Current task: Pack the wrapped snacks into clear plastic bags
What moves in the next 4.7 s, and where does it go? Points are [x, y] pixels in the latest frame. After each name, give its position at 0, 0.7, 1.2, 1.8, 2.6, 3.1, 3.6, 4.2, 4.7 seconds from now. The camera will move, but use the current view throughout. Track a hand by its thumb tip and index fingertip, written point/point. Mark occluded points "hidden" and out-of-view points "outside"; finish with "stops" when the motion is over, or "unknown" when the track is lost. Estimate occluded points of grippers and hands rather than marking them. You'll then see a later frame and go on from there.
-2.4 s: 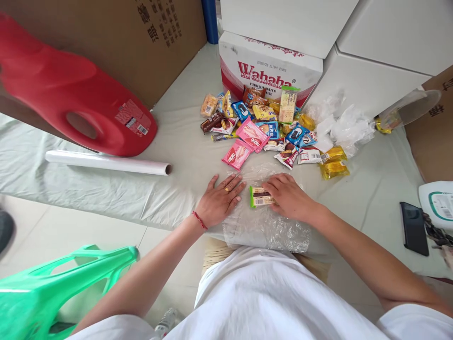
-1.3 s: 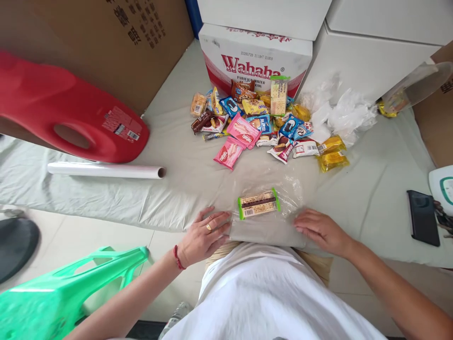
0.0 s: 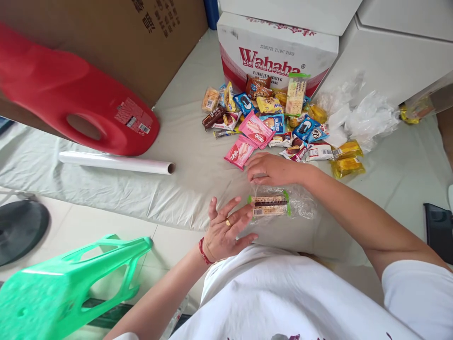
green-edged cracker packet: [270, 205] [266, 203] [266, 201] [261, 195] [265, 199] [261, 189] [262, 190] [266, 194] [296, 202]
clear plastic wrap sheet: [277, 200] [275, 198] [274, 197] [274, 199] [278, 201] [278, 198] [277, 197] [274, 201] [296, 203]
left hand: [254, 234]/[254, 214] [245, 200]/[252, 200] [245, 189]/[240, 171] [236, 184]/[237, 187] [256, 193]/[258, 191] [242, 181]/[238, 176] [243, 185]/[238, 190] [260, 188]/[247, 180] [296, 208]/[294, 211]
right hand: [251, 183]/[252, 185] [237, 170]/[240, 169] [248, 162]/[258, 169] [255, 212]/[241, 201] [256, 168]/[255, 174] [248, 201]/[237, 192] [243, 214]/[239, 193] [292, 206]/[295, 196] [304, 209]/[296, 207]

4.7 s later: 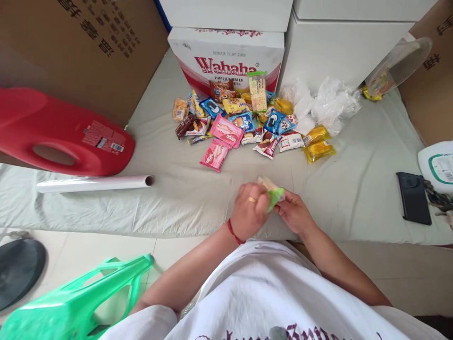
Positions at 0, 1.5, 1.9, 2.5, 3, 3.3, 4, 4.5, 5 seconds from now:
green-edged cracker packet: [271, 193] [380, 94] stops
clear plastic wrap sheet: [271, 194] [380, 94] stops
clear plastic wrap sheet: hidden [298, 136] [300, 133] [304, 130] [289, 154] [268, 165] [267, 171] [265, 182] [267, 177]
right hand: [276, 198]/[270, 198] [387, 79]/[387, 86] [310, 129]/[314, 128] [312, 127]/[310, 128] [280, 157]/[284, 149] [276, 158]/[280, 156] [280, 172]/[273, 166] [271, 183]/[261, 176] [274, 165]/[274, 168]

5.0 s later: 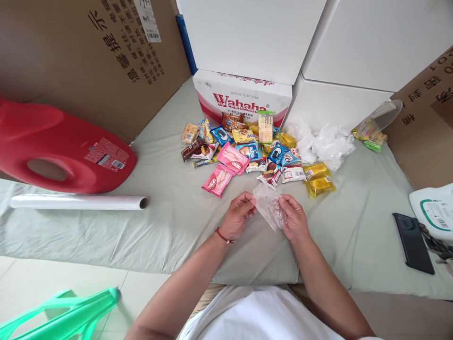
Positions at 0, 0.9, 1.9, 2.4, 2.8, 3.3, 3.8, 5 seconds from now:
clear plastic wrap sheet: [268, 205] [262, 202] [270, 216] [269, 214] [272, 211] [267, 211] [268, 204] [245, 205]
left hand: [258, 200]/[254, 204] [255, 202]/[261, 206] [260, 212]/[264, 208] [252, 199]/[251, 200] [248, 193]/[247, 200] [267, 231]/[262, 215] [247, 196]/[242, 196] [241, 191]/[232, 194]
right hand: [280, 199]/[279, 200] [269, 208]/[268, 209] [287, 217]/[279, 219] [299, 202]/[295, 211] [319, 203]/[317, 206] [291, 212]/[290, 215] [289, 226]/[293, 229] [269, 218]/[256, 213]

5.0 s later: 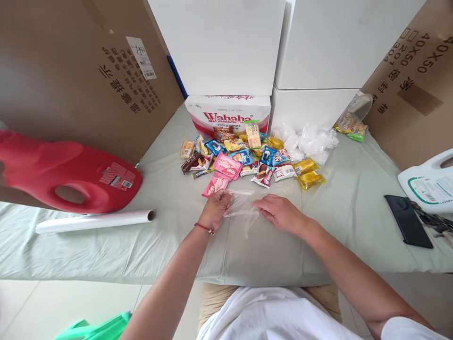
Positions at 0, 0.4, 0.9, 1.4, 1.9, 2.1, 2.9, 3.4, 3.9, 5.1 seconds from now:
clear plastic wrap sheet: [244, 207] [256, 203] [270, 208] [266, 223] [265, 236] [262, 233] [265, 220] [259, 228] [257, 228] [256, 233]
green-edged cracker packet: [253, 134] [253, 134] [253, 134] [253, 134] [253, 134] [253, 134] [253, 134] [253, 134] [253, 146] [249, 220]
left hand: [236, 192]/[229, 196] [227, 185]/[219, 193] [234, 218]/[250, 190] [224, 250]/[233, 255] [228, 253]/[225, 265] [226, 254]/[224, 266] [233, 215]/[235, 204] [236, 220]/[233, 203] stops
right hand: [263, 212]/[251, 209] [294, 219]/[285, 221] [297, 230]/[289, 233] [311, 253]/[298, 253] [251, 225]/[242, 216] [253, 204]/[247, 196] [234, 267]/[227, 260] [273, 144]/[272, 147] [256, 152]/[255, 151] [245, 189]/[242, 188]

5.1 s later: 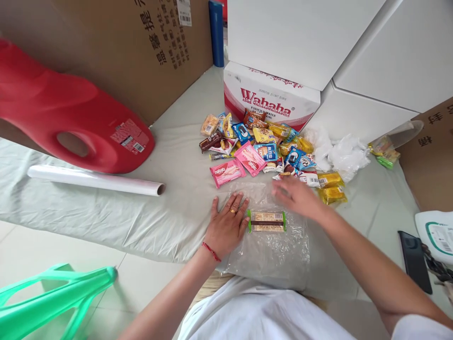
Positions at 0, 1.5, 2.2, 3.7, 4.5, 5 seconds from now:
clear plastic wrap sheet: [269, 238] [269, 240] [272, 240] [268, 237] [270, 221] [265, 220]
green-edged cracker packet: hidden [273, 188] [264, 222] stops
left hand: [247, 218]/[250, 201] [243, 216]/[249, 200] [241, 215]/[247, 197] [220, 227]/[238, 218] [266, 227]/[252, 218] [246, 201]/[237, 203]
right hand: [271, 191]/[265, 187] [277, 182]/[270, 180] [271, 232]/[262, 213] [305, 266]/[296, 262] [298, 227]/[289, 226] [297, 215]/[290, 216]

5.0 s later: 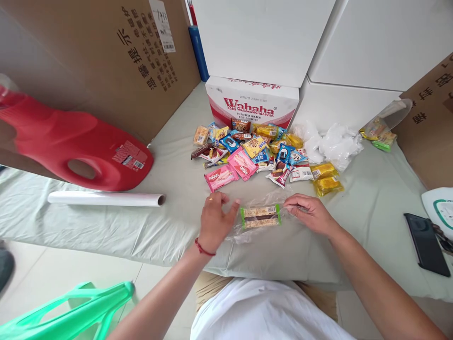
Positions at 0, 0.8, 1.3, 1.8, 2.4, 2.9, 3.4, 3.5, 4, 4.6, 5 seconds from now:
clear plastic wrap sheet: [258, 216] [255, 210] [258, 211] [260, 207] [266, 206] [256, 208] [260, 217] [263, 216] [270, 213] [272, 216] [275, 204]
green-edged cracker packet: [260, 219] [260, 219] [261, 218] [260, 217] [264, 217] [264, 217] [259, 219] [258, 219] [260, 217] [262, 216] [276, 202]
green-edged cracker packet: [260, 216] [260, 216] [260, 215] [260, 214] [264, 213] [262, 213] [258, 215] [258, 215] [260, 213] [262, 212] [270, 201]
left hand: [238, 201]/[231, 203] [222, 183]/[226, 175] [243, 232]/[245, 219] [229, 205]/[226, 206] [251, 227]/[264, 219] [254, 219]/[262, 214] [217, 201]/[220, 204] [232, 209]/[227, 212] [253, 213]/[256, 216] [257, 217]/[248, 209] [276, 219]/[285, 209]
right hand: [287, 207]/[283, 209] [279, 198]/[281, 201] [280, 199]/[282, 203] [288, 197]/[288, 195] [264, 193]/[259, 183] [270, 210]/[257, 209] [270, 235]/[251, 229] [270, 235]/[251, 229] [270, 234]/[253, 230] [289, 209]/[283, 192] [285, 219]/[275, 223]

